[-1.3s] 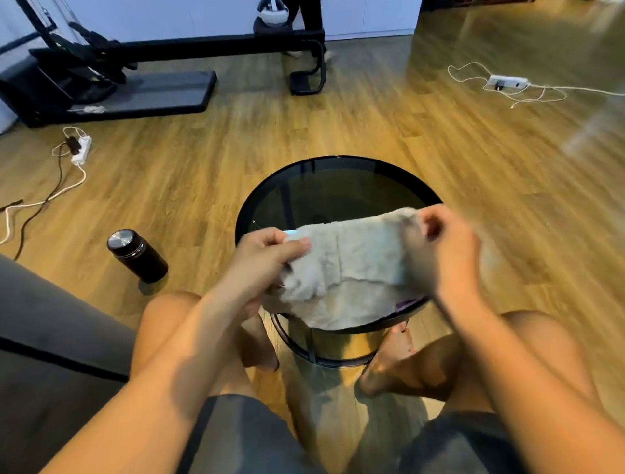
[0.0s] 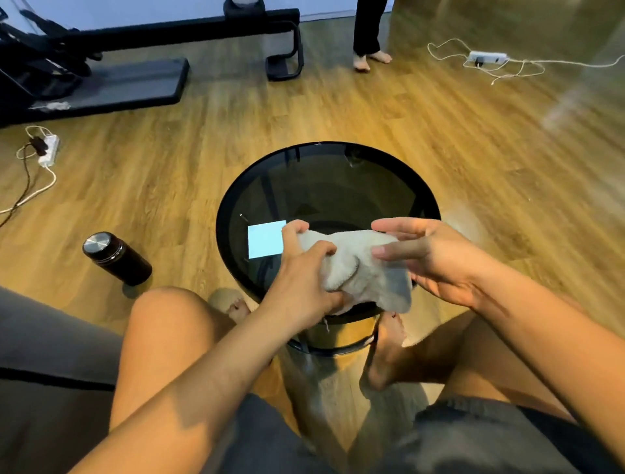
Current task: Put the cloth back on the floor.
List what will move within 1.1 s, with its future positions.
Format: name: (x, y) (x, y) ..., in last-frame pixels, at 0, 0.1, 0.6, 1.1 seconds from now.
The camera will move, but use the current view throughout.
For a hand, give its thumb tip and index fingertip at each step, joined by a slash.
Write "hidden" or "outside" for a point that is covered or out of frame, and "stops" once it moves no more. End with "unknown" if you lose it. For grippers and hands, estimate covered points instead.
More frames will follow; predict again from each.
light grey cloth: (361, 269) (393, 258) (507, 273) (466, 300)
left hand: (351, 297)/(338, 250) (375, 272)/(375, 244) (481, 272)/(464, 276) (459, 304)/(454, 303)
right hand: (375, 259)/(368, 229) (422, 272)/(406, 236) (524, 262)/(525, 256) (488, 289)/(492, 288)

